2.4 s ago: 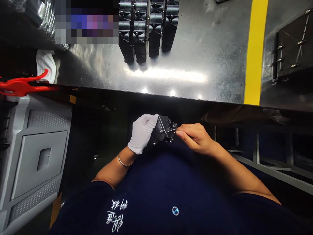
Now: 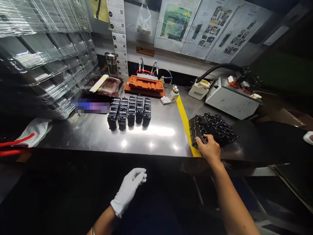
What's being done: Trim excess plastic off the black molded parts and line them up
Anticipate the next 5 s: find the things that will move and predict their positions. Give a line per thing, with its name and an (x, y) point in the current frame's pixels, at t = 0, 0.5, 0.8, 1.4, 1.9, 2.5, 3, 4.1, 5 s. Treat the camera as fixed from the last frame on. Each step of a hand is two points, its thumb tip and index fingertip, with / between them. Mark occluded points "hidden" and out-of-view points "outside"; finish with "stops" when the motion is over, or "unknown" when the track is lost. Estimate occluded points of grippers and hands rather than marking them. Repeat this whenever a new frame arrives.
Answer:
black molded plastic part: (197, 131) (142, 156) (139, 159) (141, 165) (142, 165) stops
slim metal trimming knife: hidden hidden hidden (168, 150) (165, 149) (163, 158) (163, 158) (164, 159) (164, 163)
left hand: (147, 173)/(146, 172) (134, 165)/(139, 164) (137, 171)/(140, 178) (134, 178)/(134, 192) (134, 178)/(133, 192) (134, 178)/(133, 192) (134, 178)/(131, 194) (134, 177)/(131, 192) (135, 178)/(135, 193)
right hand: (197, 138)/(202, 136) (150, 176)/(149, 167) (149, 160)/(148, 157) (154, 144)/(157, 147) (155, 146)/(157, 149) (153, 157)/(156, 159) (153, 159)/(157, 161) (155, 159)/(157, 162) (155, 160)/(157, 164)

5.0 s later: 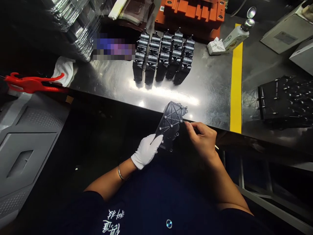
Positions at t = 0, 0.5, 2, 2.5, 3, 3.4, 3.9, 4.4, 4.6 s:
black molded plastic part: (170, 125) (171, 126) hidden (146, 144) (148, 133) (143, 120) (136, 126) (127, 126) (114, 119)
slim metal trimming knife: (197, 129) (196, 134) (175, 142) (162, 143) (184, 143) (168, 138) (163, 137) (161, 136) (169, 136)
right hand: (186, 124)/(186, 128) (186, 126)/(186, 130) (174, 142)/(167, 134) (161, 146)/(155, 145) (171, 144)/(172, 130) (158, 140)/(161, 126) (162, 139)/(158, 139) (162, 137)/(158, 138) (168, 138)/(164, 137)

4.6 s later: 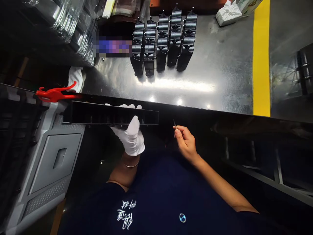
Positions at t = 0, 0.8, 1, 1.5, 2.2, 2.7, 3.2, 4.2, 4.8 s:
black molded plastic part: (113, 115) (137, 114) (136, 115) (152, 117) (167, 128) (160, 146) (160, 151) (170, 138) (173, 129)
slim metal trimming knife: (176, 127) (171, 132) (168, 135) (175, 138) (185, 124) (191, 127) (192, 123) (190, 123) (200, 127)
left hand: (137, 117)/(112, 105) (148, 118)/(134, 108) (147, 118)/(135, 108) (152, 114)/(153, 113) (174, 135)/(170, 121) (163, 144)/(171, 134) (160, 147)/(173, 151) (175, 150)/(174, 134) (173, 143)/(163, 119)
right hand: (174, 130)/(171, 129) (173, 135)/(168, 130) (170, 139)/(166, 136) (178, 140)/(173, 137) (183, 123)/(180, 123) (194, 130)/(190, 127) (194, 123)/(190, 122) (190, 127)/(186, 129) (192, 137)/(193, 129)

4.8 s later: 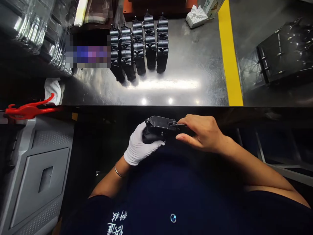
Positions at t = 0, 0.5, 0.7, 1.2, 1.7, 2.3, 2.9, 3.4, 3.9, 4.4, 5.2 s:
black molded plastic part: (160, 129) (163, 134) (164, 134) (161, 132) (160, 139) (161, 139) (161, 142) (163, 139) (151, 122) (150, 134) (150, 136)
slim metal trimming knife: (183, 125) (185, 134) (185, 135) (186, 128) (183, 128) (184, 137) (181, 137) (179, 133) (176, 127) (170, 126) (175, 125)
left hand: (162, 143)/(150, 120) (164, 148)/(156, 124) (164, 149)/(157, 124) (161, 141)/(153, 126) (156, 142)/(155, 134) (158, 148)/(157, 130) (158, 141)/(162, 131) (164, 146)/(163, 133) (151, 124)/(152, 116) (148, 132)/(151, 128) (148, 134)/(150, 131)
right hand: (176, 135)/(178, 127) (175, 144)/(190, 137) (175, 144)/(190, 137) (187, 132)/(183, 134) (178, 128)/(190, 134) (180, 154)/(184, 144) (171, 152)/(180, 139) (167, 146)/(166, 135) (165, 130)/(169, 127) (173, 127)/(166, 125) (174, 126)/(174, 127)

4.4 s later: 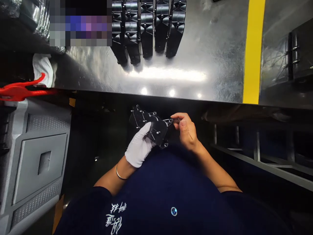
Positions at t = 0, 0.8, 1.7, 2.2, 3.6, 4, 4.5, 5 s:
black molded plastic part: (152, 127) (153, 129) (151, 127) (155, 128) (161, 140) (151, 120) (152, 124) (144, 124)
slim metal trimming knife: (176, 120) (182, 119) (178, 141) (183, 135) (199, 127) (190, 124) (189, 126) (187, 123)
left hand: (151, 124)/(154, 120) (151, 127)/(153, 124) (153, 136)/(153, 117) (156, 127)/(159, 123) unknown
right hand: (179, 122)/(170, 118) (181, 121)/(180, 121) (181, 156)/(174, 146) (176, 150)/(182, 142) (182, 137)/(180, 112) (174, 129)/(174, 117) (175, 124)/(175, 129) (172, 118)/(172, 124)

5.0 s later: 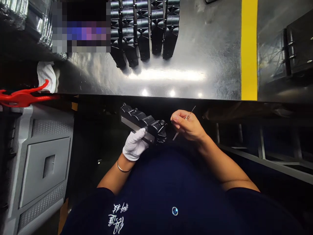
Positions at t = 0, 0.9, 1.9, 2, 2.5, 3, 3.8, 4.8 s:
black molded plastic part: (143, 125) (153, 129) (154, 132) (156, 133) (147, 124) (145, 124) (150, 126) (150, 125)
slim metal trimming knife: (185, 121) (180, 136) (185, 120) (186, 120) (187, 125) (167, 121) (172, 125) (175, 123)
left hand: (147, 128)/(145, 117) (155, 135)/(156, 125) (151, 130)/(155, 124) (151, 130)/(156, 126) (142, 124)/(144, 119) (147, 126)/(148, 124) (148, 127)/(150, 120) (156, 130)/(153, 133)
right hand: (170, 117)/(171, 123) (172, 149)/(181, 138) (172, 124)/(181, 126) (173, 127)/(183, 128) (185, 126)/(178, 134) (168, 122)/(167, 129) (173, 127)/(167, 130) (176, 120)/(171, 123)

